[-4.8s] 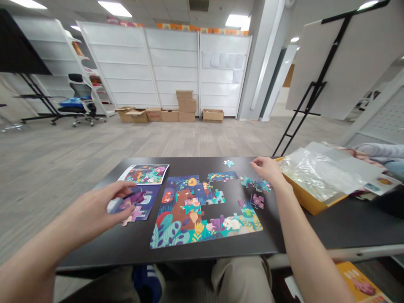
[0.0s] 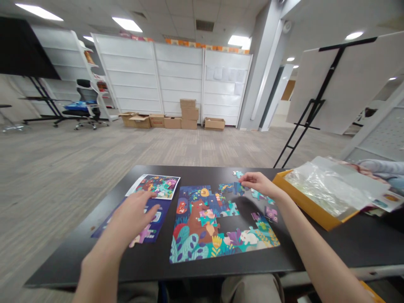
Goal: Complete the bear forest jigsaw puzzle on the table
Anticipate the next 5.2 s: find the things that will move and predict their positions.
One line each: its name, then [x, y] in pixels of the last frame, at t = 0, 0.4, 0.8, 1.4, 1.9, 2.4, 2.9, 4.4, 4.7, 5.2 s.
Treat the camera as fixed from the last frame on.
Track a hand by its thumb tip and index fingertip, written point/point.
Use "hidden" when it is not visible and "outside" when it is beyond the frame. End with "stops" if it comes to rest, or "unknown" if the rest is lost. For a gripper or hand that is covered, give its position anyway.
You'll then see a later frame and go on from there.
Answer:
blue puzzle piece: [241, 186] [215, 186] [214, 186] [218, 188] [217, 188] stops
right hand: [240, 184]/[239, 183] [216, 183]/[216, 182] [217, 182]/[215, 184] [224, 190]/[222, 188] [225, 191]/[222, 190] [222, 193]/[217, 188] [221, 192]/[218, 189] [245, 176]/[244, 176] [261, 169]/[260, 170] [279, 188]/[275, 191]

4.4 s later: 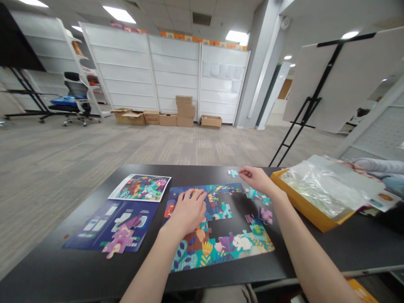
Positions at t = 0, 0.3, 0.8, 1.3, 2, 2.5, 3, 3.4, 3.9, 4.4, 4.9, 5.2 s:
dark navy puzzle piece: hidden [271, 191] [271, 191] [268, 192] [261, 189] [251, 180] [223, 193] stops
left hand: [203, 204]/[207, 195] [203, 204]/[206, 197] [202, 202]/[206, 195] [202, 203]/[206, 196] [203, 203]/[206, 197] [203, 205]/[207, 200] [206, 206]/[209, 202] [207, 206]/[209, 202] [221, 213]/[221, 206] [220, 214]/[221, 205] [221, 212]/[221, 205] [222, 211]/[222, 200]
right hand: [241, 176]/[239, 176] [257, 169]/[256, 170] [276, 189]/[271, 192] [267, 187]/[265, 188] [264, 193]/[263, 186] [252, 181]/[253, 176] [222, 193]/[224, 194] [222, 196]/[221, 194] [226, 197]/[223, 196] [226, 199]/[220, 195] [223, 198]/[218, 195] [222, 197]/[216, 195]

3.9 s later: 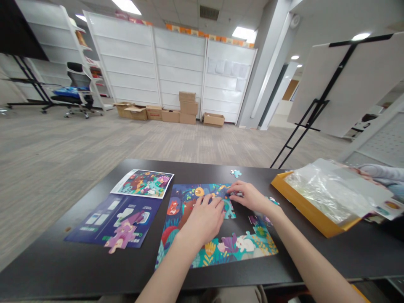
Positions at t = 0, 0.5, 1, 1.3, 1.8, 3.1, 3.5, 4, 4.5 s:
dark purple patterned puzzle piece: [267, 221] [267, 221] [267, 221] [267, 221] [267, 221] [268, 218] [269, 213] [244, 201] [241, 199]
right hand: [229, 197]/[226, 195] [229, 199]/[223, 194] [226, 198]/[221, 194] [225, 197]/[219, 194] [231, 191]/[227, 190] [265, 221]/[266, 209] [267, 215]/[269, 206] [242, 196]/[246, 194] [241, 197]/[239, 193]

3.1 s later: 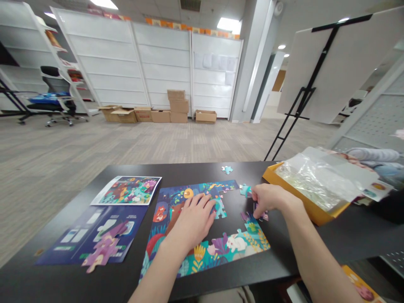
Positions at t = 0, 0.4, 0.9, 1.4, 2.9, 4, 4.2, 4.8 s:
dark purple patterned puzzle piece: [261, 213] [261, 208] [233, 199] [229, 197] [228, 197] [226, 200] [226, 200] [227, 195]
right hand: [258, 217]/[258, 204] [260, 210]/[261, 200] [231, 194]/[236, 192] [230, 195]/[230, 191] [230, 197]/[234, 193] [228, 199]/[223, 189] [230, 198]/[223, 189] [230, 196]/[231, 191]

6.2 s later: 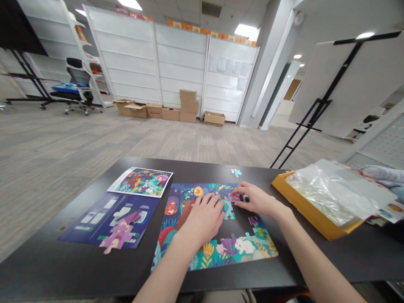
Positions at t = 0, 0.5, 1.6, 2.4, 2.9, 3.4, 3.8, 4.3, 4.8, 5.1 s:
dark purple patterned puzzle piece: [236, 198] [236, 197] [240, 197] [251, 203] [256, 202] [278, 216] stops
right hand: [235, 202]/[230, 195] [234, 202]/[230, 193] [239, 205]/[236, 197] [250, 200]/[246, 199] [257, 202]/[253, 201] [274, 211]/[275, 211] [274, 205]/[269, 197] [275, 203]/[268, 196] [263, 187]/[263, 188] [258, 184]/[258, 186]

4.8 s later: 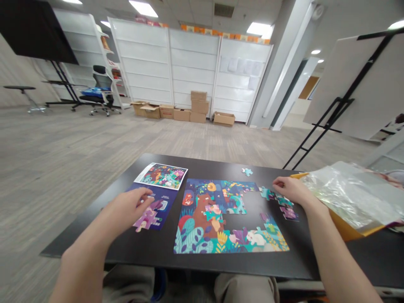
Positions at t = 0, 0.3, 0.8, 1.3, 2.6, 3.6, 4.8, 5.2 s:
dark purple patterned puzzle piece: [288, 212] [288, 212] [288, 212] [288, 212] [288, 212] [288, 212] [279, 205] [276, 204]
magenta puzzle piece: [155, 205] [154, 205] [154, 208] [214, 204] [260, 205] stops
left hand: [153, 197]/[152, 195] [152, 209]/[146, 206] [153, 211]/[155, 199] [208, 211]/[221, 197] [228, 217]/[231, 217] [214, 203]/[216, 204] [216, 205]/[218, 206] [216, 205]/[217, 206]
right hand: [274, 186]/[273, 187] [269, 183]/[269, 184] [263, 182]/[262, 184] [241, 194]/[237, 194] [261, 205]/[258, 199] [284, 210]/[280, 202] [275, 202]/[272, 199] [281, 211]/[277, 201]

